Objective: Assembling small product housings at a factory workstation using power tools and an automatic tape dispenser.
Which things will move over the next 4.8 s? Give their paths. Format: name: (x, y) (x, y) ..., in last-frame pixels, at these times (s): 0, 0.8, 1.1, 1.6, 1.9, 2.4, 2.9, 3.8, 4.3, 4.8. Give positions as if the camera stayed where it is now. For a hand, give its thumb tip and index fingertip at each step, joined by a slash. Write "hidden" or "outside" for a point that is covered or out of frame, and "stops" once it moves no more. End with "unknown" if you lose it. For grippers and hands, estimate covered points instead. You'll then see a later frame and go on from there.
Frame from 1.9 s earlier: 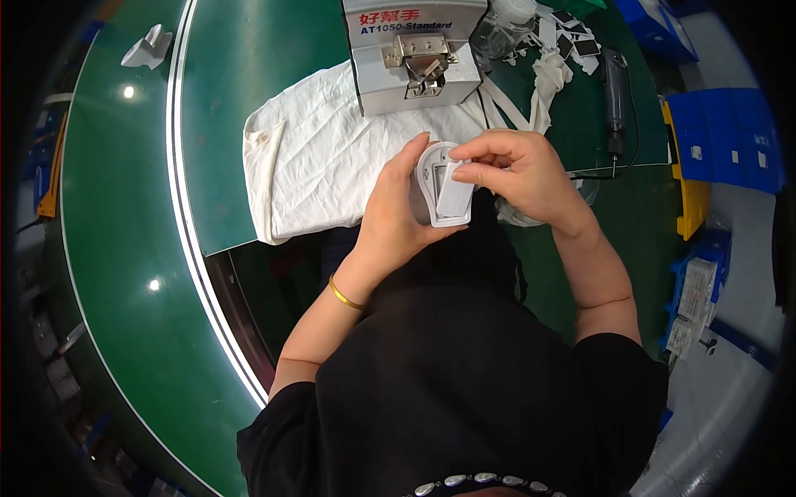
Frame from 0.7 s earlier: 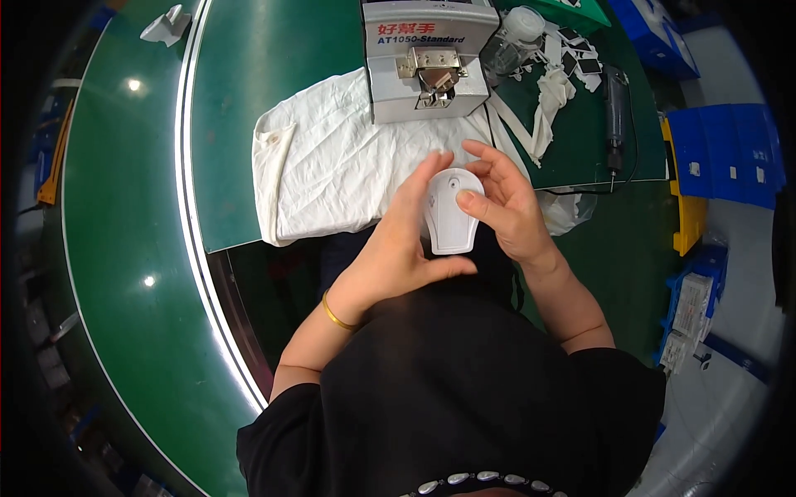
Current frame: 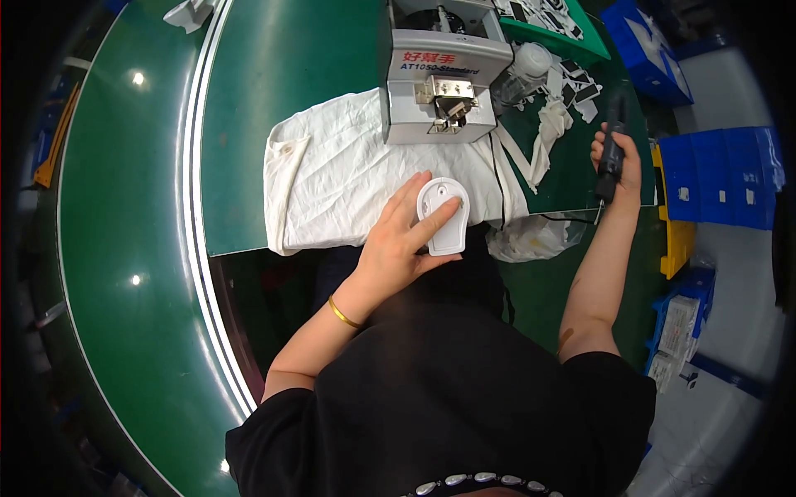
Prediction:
dark electric screwdriver: (613, 144) (516, 2) (574, 84) (571, 142) (565, 148) (544, 145) (533, 148) (631, 132) (598, 144) (604, 146)
small white wiping rag: (550, 129) (550, 129) (550, 129) (550, 129) (550, 129) (550, 129) (550, 129) (550, 129) (550, 129) (583, 126)
right hand: (607, 138)/(598, 129) (472, 31)/outside (536, 69)/(554, 13) (529, 139)/(557, 66) (531, 144)/(558, 67) (524, 148)/(551, 61) (505, 146)/(534, 66) (634, 102)/(637, 91) (598, 118)/(601, 125) (535, 126)/(559, 111)

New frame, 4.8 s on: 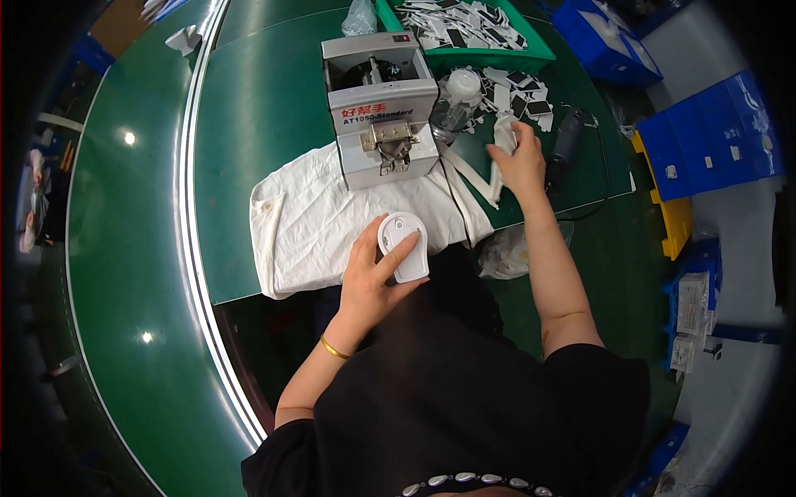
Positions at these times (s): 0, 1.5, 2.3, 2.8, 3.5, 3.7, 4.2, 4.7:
white plastic product housing: (403, 246) (371, 250) (378, 255) (377, 253) (385, 256) (387, 257) (390, 261) (361, 247)
white battery cover: (408, 256) (415, 253) (408, 249) (408, 248) (408, 245) (405, 243) (407, 248) (365, 229)
small white wiping rag: (504, 139) (425, 189) (449, 225) (449, 279) (448, 272) (441, 261) (494, 193) (513, 154)
left hand: (418, 279)/(416, 235) (421, 282)/(423, 242) (422, 277)/(382, 218) (419, 276)/(369, 214) (417, 275)/(370, 213) (418, 273)/(370, 215) (421, 276)/(371, 215) (396, 263)/(326, 195)
right hand: (493, 145)/(513, 125) (415, 189)/(415, 187) (426, 225)/(429, 217) (426, 283)/(426, 275) (422, 278)/(423, 270) (417, 265)/(418, 257) (466, 184)/(469, 174) (405, 279)/(405, 237)

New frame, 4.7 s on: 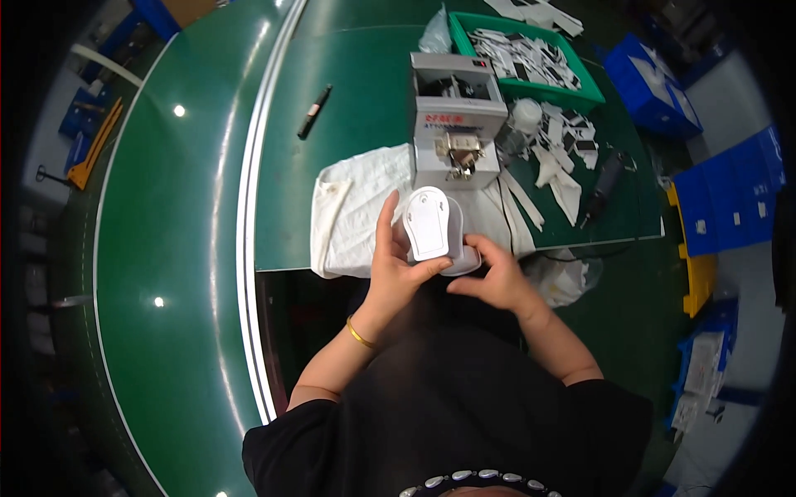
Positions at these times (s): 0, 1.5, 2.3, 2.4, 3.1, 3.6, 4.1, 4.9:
white plastic product housing: (435, 231) (221, 117) stops
slim black hand tool: (315, 112) (313, 109) (367, 145) (411, 172) (446, 181) (443, 174) (523, 151) (494, 144)
left hand: (450, 261)/(395, 190) (308, 131)/(295, 118) (353, 173)/(372, 182) (397, 184)/(407, 193) (433, 200)/(439, 190) (413, 209)/(419, 216) (427, 223)/(426, 218) (403, 234)/(404, 228)
right hand: (451, 281)/(457, 243) (407, 222)/(407, 211) (405, 216)/(403, 205) (423, 200)/(416, 191) (445, 186)/(427, 185) (420, 198)/(409, 195) (516, 171)/(512, 168) (485, 163)/(492, 157)

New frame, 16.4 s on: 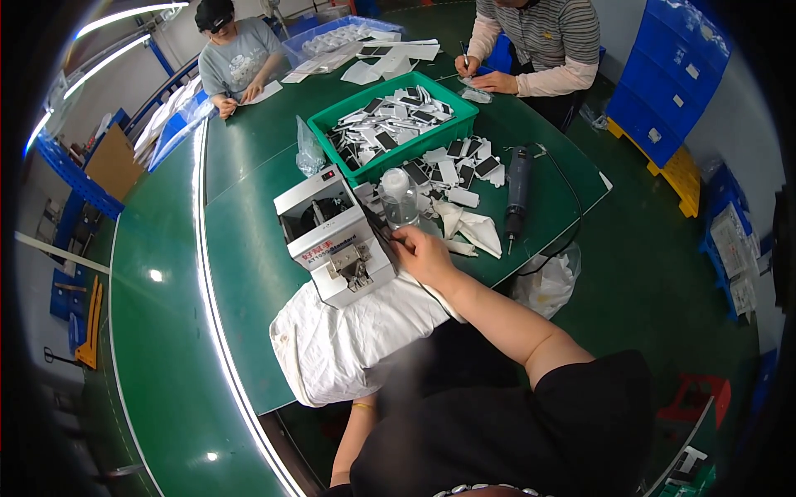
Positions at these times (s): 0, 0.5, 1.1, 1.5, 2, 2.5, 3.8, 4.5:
right hand: (393, 245)/(397, 237) (395, 244)/(398, 237) (405, 238)/(404, 232) (416, 225)/(412, 216) (419, 227)/(414, 216) (413, 233)/(410, 225) (431, 207)/(426, 197) (435, 205)/(430, 195)

